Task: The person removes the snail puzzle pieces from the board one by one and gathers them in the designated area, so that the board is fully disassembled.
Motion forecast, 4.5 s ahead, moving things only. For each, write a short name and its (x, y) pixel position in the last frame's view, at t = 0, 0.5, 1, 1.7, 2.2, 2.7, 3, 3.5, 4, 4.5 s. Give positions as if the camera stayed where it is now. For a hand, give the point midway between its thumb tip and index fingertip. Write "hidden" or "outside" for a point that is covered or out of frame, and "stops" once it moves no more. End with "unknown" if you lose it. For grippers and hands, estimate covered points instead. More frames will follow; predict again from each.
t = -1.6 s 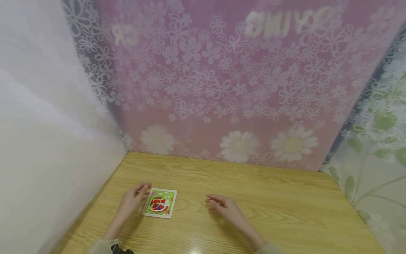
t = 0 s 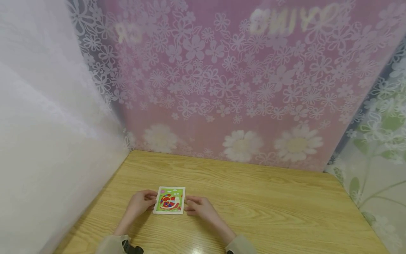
snail puzzle board: (169, 200) (173, 200) (176, 201) (184, 203) (190, 204) (195, 204) (197, 205) (199, 205) (201, 205) (206, 206)
green puzzle piece with pink spot: (163, 192) (167, 192) (170, 192) (177, 193) (183, 194) (188, 194) (190, 194) (193, 195) (195, 195) (198, 195)
green puzzle piece with red tab: (171, 193) (175, 193) (178, 193) (185, 194) (192, 195) (196, 196) (198, 196) (200, 196) (203, 197) (206, 197)
green corner puzzle piece: (179, 193) (182, 193) (186, 194) (193, 195) (199, 196) (204, 197) (206, 198) (209, 198) (211, 198) (215, 199)
left hand: (161, 197) (164, 196) (167, 197) (174, 199) (181, 198) (186, 198) (188, 198) (191, 198) (193, 199) (196, 199)
right hand: (192, 199) (194, 199) (198, 200) (205, 201) (212, 202) (217, 203) (218, 203) (221, 203) (224, 204) (227, 204)

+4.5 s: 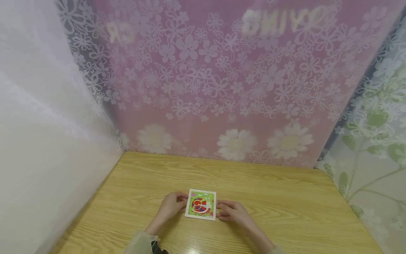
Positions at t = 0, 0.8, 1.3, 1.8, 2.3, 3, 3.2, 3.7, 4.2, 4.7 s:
snail puzzle board: (201, 205) (209, 205) (214, 206) (218, 207) (223, 207) stops
green puzzle piece with pink spot: (193, 195) (201, 195) (206, 196) (210, 197) (214, 198) stops
green puzzle piece with red tab: (202, 196) (209, 197) (214, 197) (218, 198) (222, 199) stops
green corner puzzle piece: (210, 198) (217, 198) (222, 199) (227, 199) (230, 200) stops
left hand: (192, 199) (200, 200) (205, 202) (209, 203) (213, 203) (213, 199) (214, 199) (224, 212) (230, 218) (231, 222)
right hand: (223, 202) (231, 203) (236, 204) (241, 205) (246, 204) (249, 204) (249, 204) (249, 200) (244, 194) (233, 185)

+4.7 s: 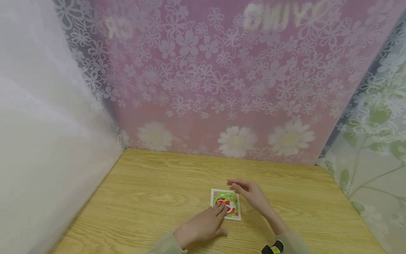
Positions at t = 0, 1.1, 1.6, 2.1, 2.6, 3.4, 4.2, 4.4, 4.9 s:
green puzzle piece with pink spot: (216, 195) (216, 195) (216, 195) (217, 194) (217, 194) (224, 190) (237, 190) (242, 190) (255, 189)
right hand: (234, 183) (220, 189) (220, 191) (220, 191) (218, 190) (228, 183) (241, 183) (245, 184) (259, 183)

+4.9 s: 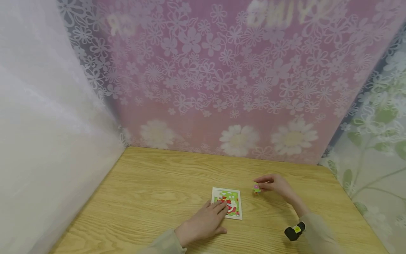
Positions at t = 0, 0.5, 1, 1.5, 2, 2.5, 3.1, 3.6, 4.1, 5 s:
green puzzle piece with pink spot: (256, 188) (266, 189) (268, 193) stops
right hand: (260, 182) (270, 183) (271, 188) (268, 190) (266, 190) (266, 188) (253, 183) (238, 182) (230, 185) (228, 190)

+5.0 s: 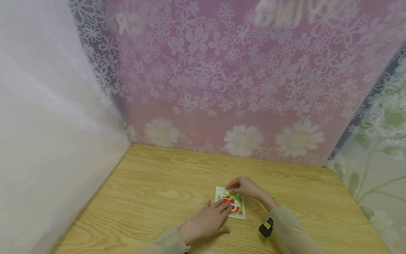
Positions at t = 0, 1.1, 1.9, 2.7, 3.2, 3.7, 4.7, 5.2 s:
green puzzle piece with red tab: (230, 193) (230, 192) (230, 190) (231, 187) (238, 187) (249, 187) (273, 192) (287, 196)
right hand: (232, 190) (236, 190) (234, 187) (235, 182) (243, 182) (253, 182) (277, 187) (290, 191)

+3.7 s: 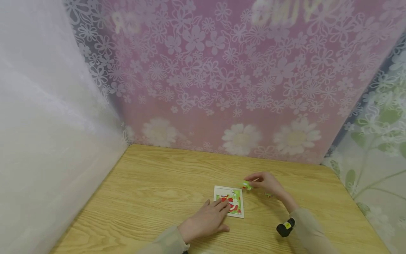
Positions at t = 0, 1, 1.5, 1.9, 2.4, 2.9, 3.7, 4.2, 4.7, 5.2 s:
green puzzle piece with red tab: (247, 186) (271, 190) (284, 194) (286, 195) stops
right hand: (251, 181) (275, 185) (288, 188) (290, 191) (288, 191) (288, 195) (271, 183) (256, 181) (246, 183) (242, 186)

